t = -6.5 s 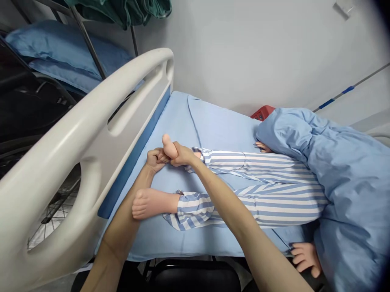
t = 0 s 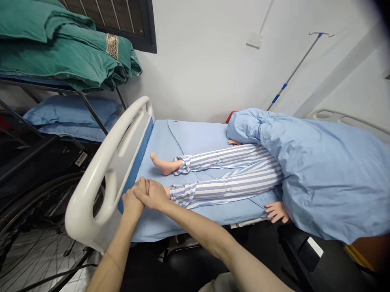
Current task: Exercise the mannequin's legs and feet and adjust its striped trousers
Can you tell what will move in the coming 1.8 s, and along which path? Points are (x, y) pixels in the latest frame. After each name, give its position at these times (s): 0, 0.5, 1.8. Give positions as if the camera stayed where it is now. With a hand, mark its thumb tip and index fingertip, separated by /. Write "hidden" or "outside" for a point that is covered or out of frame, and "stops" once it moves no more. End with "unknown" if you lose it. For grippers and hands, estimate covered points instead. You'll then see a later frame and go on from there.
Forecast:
left hand: (147, 184)/(145, 183) (149, 180)/(148, 181) (161, 168)/(164, 173)
right hand: (134, 191)/(141, 186) (145, 182)/(146, 188) (158, 160)/(159, 162)

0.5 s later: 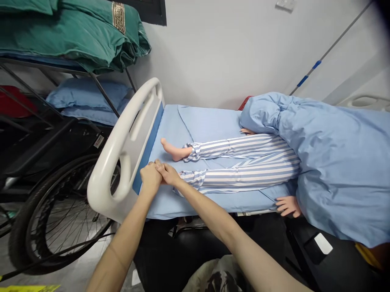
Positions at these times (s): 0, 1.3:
mannequin foot: (165, 174) (166, 183)
left hand: (160, 164)/(158, 165) (171, 153)/(174, 158)
right hand: (156, 165)/(157, 171) (169, 145)/(169, 147)

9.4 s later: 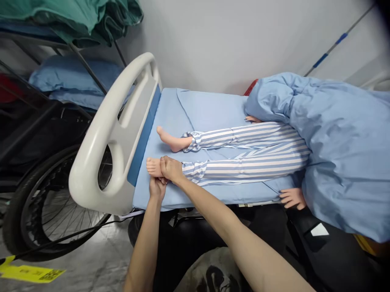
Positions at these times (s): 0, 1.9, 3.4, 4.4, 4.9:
left hand: (156, 171)/(160, 180) (184, 190)/(181, 191) (185, 191)/(183, 191) (186, 191)/(185, 191) (145, 209)/(137, 206)
right hand: (162, 159)/(163, 165) (293, 212)/(292, 208) (296, 210)/(284, 209) stops

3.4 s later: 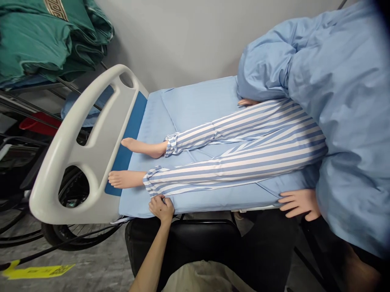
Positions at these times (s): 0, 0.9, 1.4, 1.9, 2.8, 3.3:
blue and white striped trousers: (244, 149) (244, 149) (244, 149) (244, 149) (235, 151) (230, 153)
left hand: (165, 198)/(164, 198) (166, 198)/(166, 197) (127, 217)/(122, 214) (122, 225)/(124, 220) (159, 143)/(160, 142) (155, 156)/(155, 153)
right hand: (306, 220)/(287, 218) (306, 221)/(288, 219) (308, 221)/(289, 219) (304, 245)/(299, 236) (269, 220)/(283, 219) (269, 221)/(283, 220)

